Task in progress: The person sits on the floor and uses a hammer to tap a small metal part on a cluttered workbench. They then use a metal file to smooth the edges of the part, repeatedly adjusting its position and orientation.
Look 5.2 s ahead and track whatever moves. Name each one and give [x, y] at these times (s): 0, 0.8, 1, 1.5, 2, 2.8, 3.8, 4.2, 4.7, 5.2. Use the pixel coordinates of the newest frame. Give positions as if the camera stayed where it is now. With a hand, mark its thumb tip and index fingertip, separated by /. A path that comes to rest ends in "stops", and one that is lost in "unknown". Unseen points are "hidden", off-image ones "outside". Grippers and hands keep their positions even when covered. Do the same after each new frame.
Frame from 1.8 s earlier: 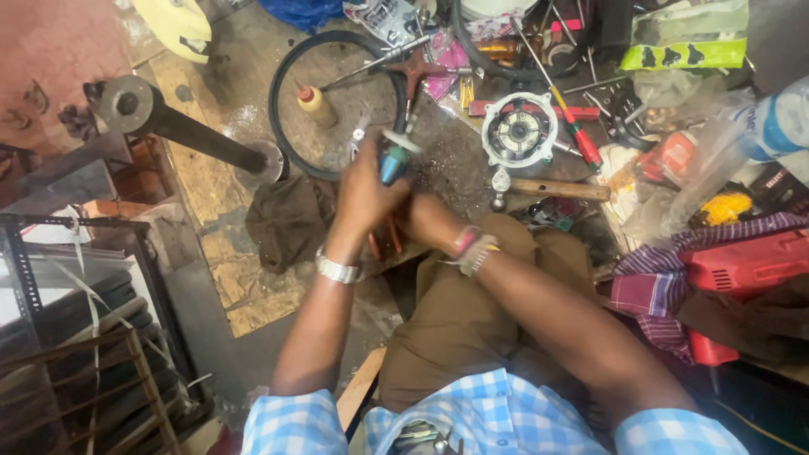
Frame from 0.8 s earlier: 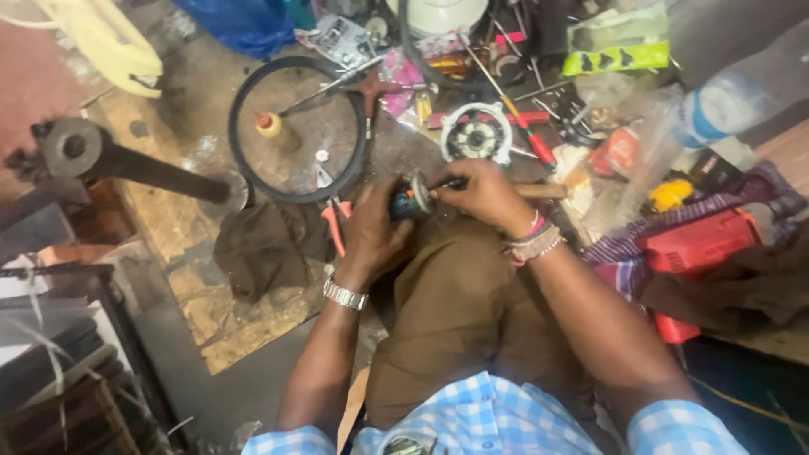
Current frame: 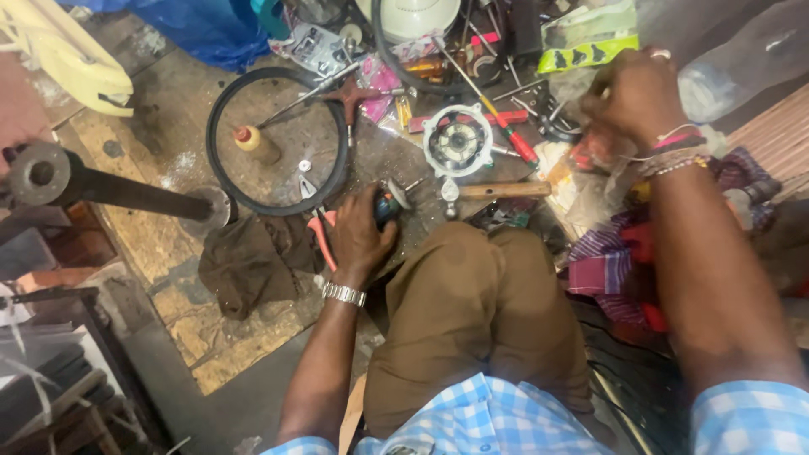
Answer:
right hand: [587, 106]/[597, 98] [597, 122]/[605, 107] [600, 101]/[617, 94] [594, 105]/[602, 90] [614, 102]/[626, 93] [609, 112]/[616, 105] [613, 137]/[611, 115] [617, 139]/[621, 114] [615, 123]/[620, 110] [618, 139]/[608, 121]

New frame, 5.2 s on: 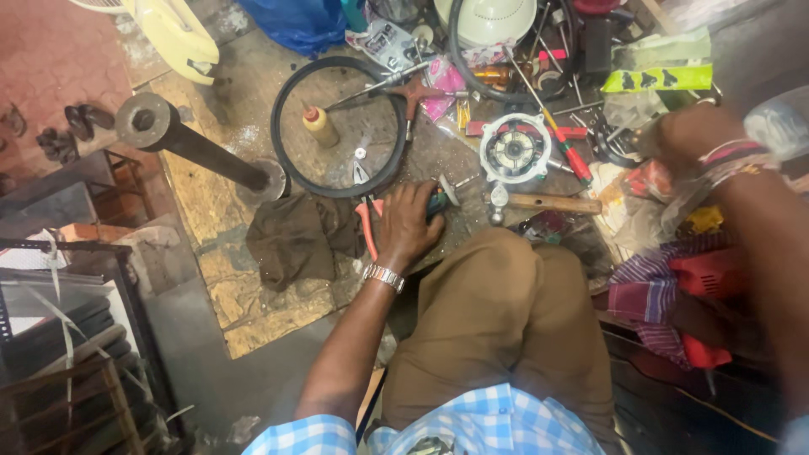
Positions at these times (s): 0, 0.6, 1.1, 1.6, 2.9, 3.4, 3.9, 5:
blue motor armature with white fan and steel shaft: [437, 200] [436, 200] [429, 195] [432, 198] [435, 200] [435, 199] [454, 198] [459, 216]
small brass bushing: hidden hidden [520, 152] [473, 184] [459, 192] hidden hidden hidden
left hand: [438, 216]/[434, 182] [438, 220]/[430, 181] [435, 212]/[422, 180] [433, 219]/[426, 183] [433, 222]/[429, 186] [434, 222]/[432, 186] [461, 214]/[465, 192] [458, 218]/[470, 209]
right hand: [670, 166]/[661, 148] [650, 157]/[660, 136] [520, 164]/[531, 157] [474, 182]/[480, 175] [458, 194]/[457, 187] [452, 188]/[473, 199] [491, 172]/[479, 143] [482, 177]/[475, 174]

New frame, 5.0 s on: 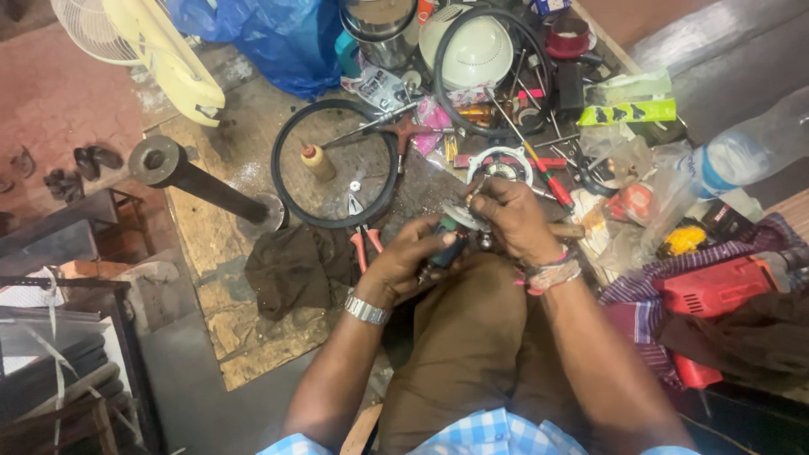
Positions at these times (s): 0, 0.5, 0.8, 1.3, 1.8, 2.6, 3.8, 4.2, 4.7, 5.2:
blue motor armature with white fan and steel shaft: [451, 235] [442, 217] [442, 220] [425, 239] [421, 234] [412, 230] [416, 213] [423, 208] stops
left hand: [450, 236]/[461, 228] [446, 236]/[430, 195] [446, 241]/[433, 201] [431, 240]/[434, 235] [427, 249]/[414, 207] [405, 245]/[410, 219] [419, 233]/[410, 196] [420, 231]/[414, 191] [430, 235]/[416, 201] [426, 234]/[418, 192]
right hand: [471, 198]/[465, 195] [463, 197]/[461, 205] [460, 204]/[465, 214] [451, 214]/[447, 211] [441, 215]/[442, 219] [455, 211]/[455, 211] [457, 197]/[452, 196] [464, 195]/[458, 191] stops

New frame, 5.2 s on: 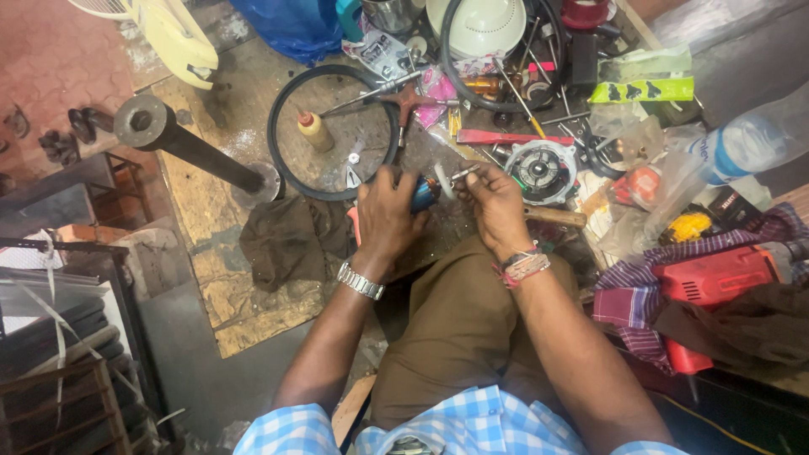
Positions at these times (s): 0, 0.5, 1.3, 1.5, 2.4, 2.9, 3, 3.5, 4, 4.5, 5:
blue motor armature with white fan and steel shaft: [426, 190] [429, 190] [431, 191] [428, 194] [422, 186] [425, 188] [424, 188] [416, 178] [423, 173] stops
left hand: [425, 215]/[419, 171] [425, 210]/[419, 172] [426, 206]/[421, 171] [427, 209]/[419, 172] [427, 204]/[410, 178] [427, 203]/[409, 178] [427, 205]/[410, 178] [421, 195]/[400, 169] [422, 193]/[407, 166] [424, 187]/[410, 161] [429, 184]/[415, 164]
right hand: [469, 175]/[463, 166] [461, 179]/[462, 161] [459, 179]/[461, 161] [461, 182]/[460, 163] [486, 261]/[496, 239] [518, 321]/[526, 298] [511, 320]/[516, 297] [494, 366]/[484, 344] [474, 364]/[469, 348] [469, 362]/[465, 354] [469, 372]/[463, 363]

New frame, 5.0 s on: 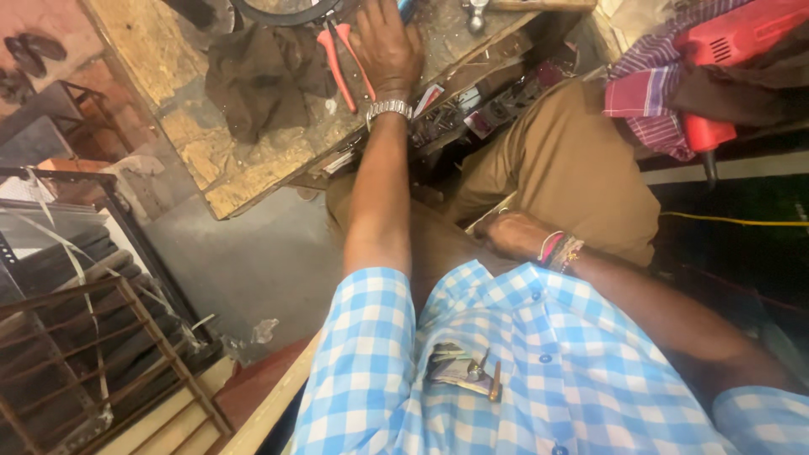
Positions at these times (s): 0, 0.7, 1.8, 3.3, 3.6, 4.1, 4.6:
blue motor armature with white fan and steel shaft: [406, 5] [442, 44] [477, 203] [373, 45] [379, 40] [390, 23] [391, 10]
long flat metal file: hidden hidden hidden [482, 195] [539, 171] outside [445, 0]
left hand: [410, 26]/outside [443, 76]/[418, 30] [476, 219]/[449, 179] [382, 66]/[355, 35] [387, 63]/[362, 32] [397, 46]/[375, 5] [400, 34]/outside
right hand: [487, 242]/[480, 235] [436, 185]/[436, 183] [475, 223]/[474, 226] [537, 237]/[529, 237] [636, 270]/[610, 271] [489, 77]/[498, 12] [504, 116]/[494, 58]

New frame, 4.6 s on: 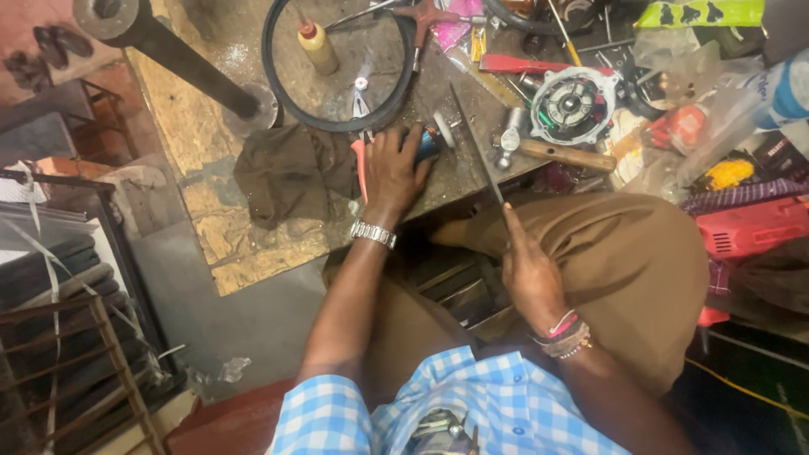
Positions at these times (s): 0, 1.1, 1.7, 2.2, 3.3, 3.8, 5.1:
long flat metal file: [478, 148] [470, 156] [459, 147] [485, 167] [485, 164] [455, 133] [456, 149]
right hand: [511, 252]/[512, 207] [511, 258]/[505, 214] [497, 249]/[490, 199] [524, 268]/[522, 226] [522, 268]/[522, 226] [497, 236]/[490, 188] [495, 250]/[491, 206]

